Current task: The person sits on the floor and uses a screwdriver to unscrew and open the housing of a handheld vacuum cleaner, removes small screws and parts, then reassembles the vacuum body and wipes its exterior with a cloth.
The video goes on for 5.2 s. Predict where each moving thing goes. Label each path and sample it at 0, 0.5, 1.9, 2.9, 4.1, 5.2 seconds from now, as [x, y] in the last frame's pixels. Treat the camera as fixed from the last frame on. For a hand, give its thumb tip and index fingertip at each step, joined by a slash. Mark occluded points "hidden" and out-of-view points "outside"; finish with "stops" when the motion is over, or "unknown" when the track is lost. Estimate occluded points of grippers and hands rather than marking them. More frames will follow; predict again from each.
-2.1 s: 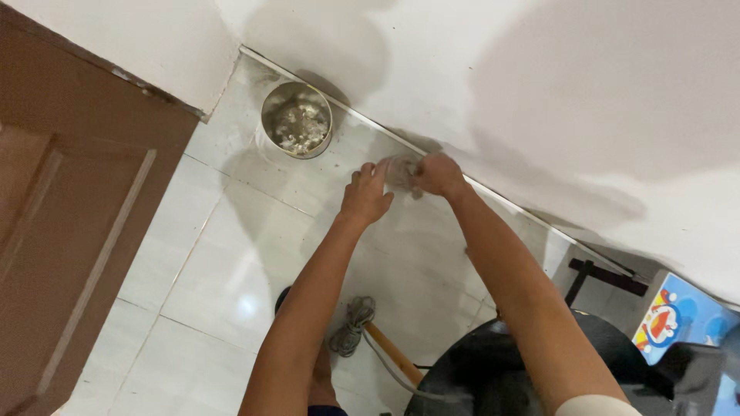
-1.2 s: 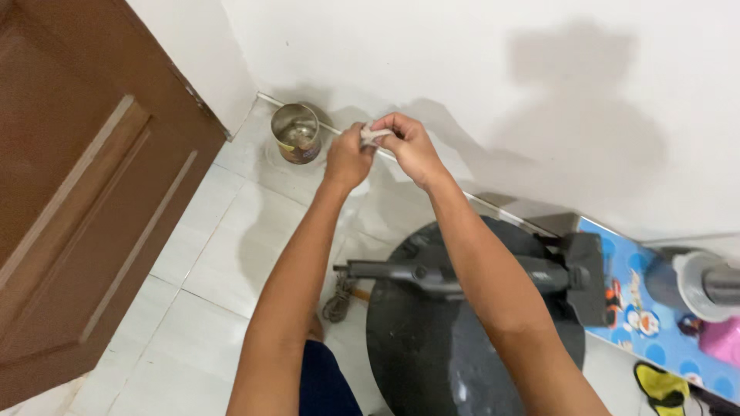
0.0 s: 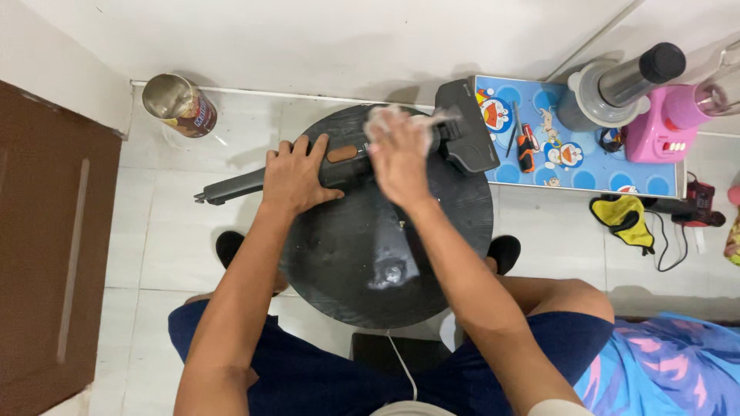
dark grey handheld vacuum cleaner: [345, 164] [321, 187] [289, 155] [329, 199] [323, 198] [321, 210]
off-white wiping cloth: [401, 125] [331, 177] [451, 142] [394, 248] [439, 167] [429, 164]
left hand: [338, 199]/[322, 137] [316, 218]/[309, 164] [278, 208]/[249, 152] [316, 240]/[296, 178] [389, 227]/[382, 187] [394, 221]/[380, 183]
right hand: [375, 146]/[378, 122] [332, 209]/[334, 192] [439, 146]/[451, 119] [400, 258]/[408, 249] [416, 190]/[440, 160] [400, 190]/[427, 161]

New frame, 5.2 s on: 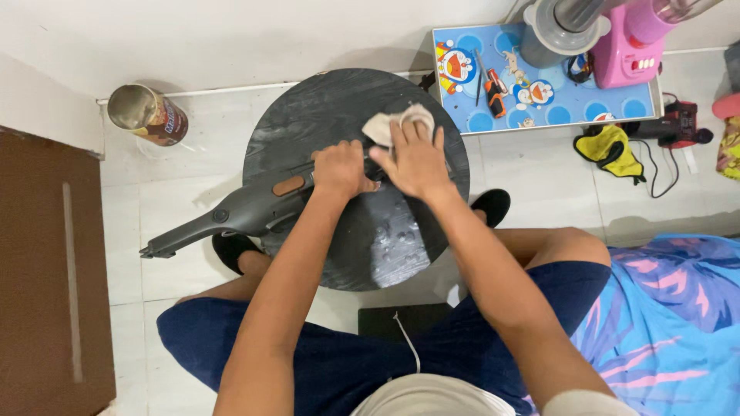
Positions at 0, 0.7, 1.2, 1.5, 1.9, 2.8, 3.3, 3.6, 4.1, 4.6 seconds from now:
off-white wiping cloth: [398, 125] [398, 104] [407, 110] [427, 171] [422, 172] [430, 168] [434, 177] [409, 109] [424, 136] [401, 108]
right hand: [374, 155]/[396, 122] [370, 129]/[395, 100] [405, 113]/[412, 96] [410, 201]/[423, 162] [404, 210]/[421, 165] [405, 198]/[422, 152] [408, 198]/[426, 159] [381, 126]/[393, 85] [392, 160]/[407, 123] [396, 112]/[409, 81]

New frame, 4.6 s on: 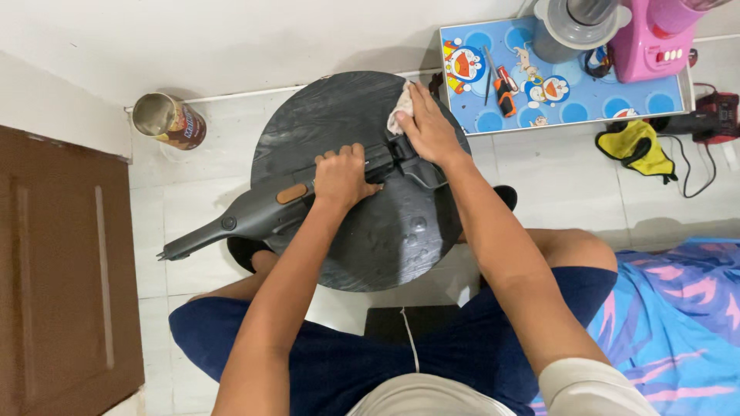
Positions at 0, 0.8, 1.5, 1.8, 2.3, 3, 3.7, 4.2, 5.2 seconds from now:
dark grey handheld vacuum cleaner: [301, 195] [313, 186] [311, 183] [320, 182] [316, 173] [326, 197] [317, 170] [314, 187] [304, 176]
off-white wiping cloth: [405, 110] [434, 159] [330, 176] [355, 144] [322, 182] [356, 171] [332, 127] [363, 154] [303, 180]
left hand: [377, 191]/[354, 158] [293, 233]/[273, 165] [309, 228]/[282, 170] [311, 224]/[293, 178] [300, 217]/[290, 176] [300, 201]/[310, 217] [324, 208]/[286, 162] [297, 216]/[285, 172] [287, 182]/[288, 162]
right hand: [399, 115]/[413, 83] [422, 174]/[426, 138] [320, 207]/[315, 167] [329, 172]/[332, 135] [313, 213]/[303, 175] [330, 201]/[329, 165] [293, 145]/[304, 137] [330, 166]/[327, 141] [297, 213]/[292, 167]

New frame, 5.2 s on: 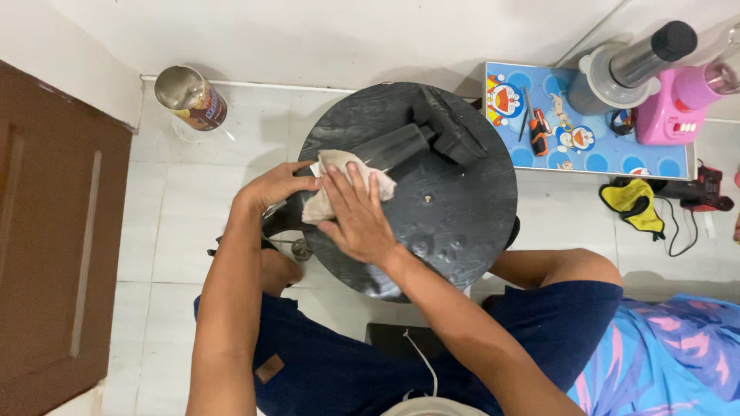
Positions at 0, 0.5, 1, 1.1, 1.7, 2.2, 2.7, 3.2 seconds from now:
dark grey handheld vacuum cleaner: [338, 179] [338, 173] [332, 154] [332, 155] [338, 171] [346, 180] [329, 181] [327, 185]
off-white wiping cloth: [343, 183] [377, 153] [347, 166] [359, 154] [407, 137] [477, 175] [453, 213] [460, 192]
left hand: [324, 182]/[320, 162] [326, 169]/[314, 167] [328, 198]/[301, 149] [320, 202]/[304, 154] [321, 215]/[316, 157] [334, 216]/[337, 148] [418, 216]/[433, 163] [419, 206]/[429, 154]
right hand: [329, 215]/[335, 168] [358, 190]/[362, 152] [327, 219]/[328, 170] [341, 204]/[343, 153] [384, 156]/[394, 127] [463, 187]/[480, 154] [430, 237]/[432, 212] [435, 224]/[442, 188]

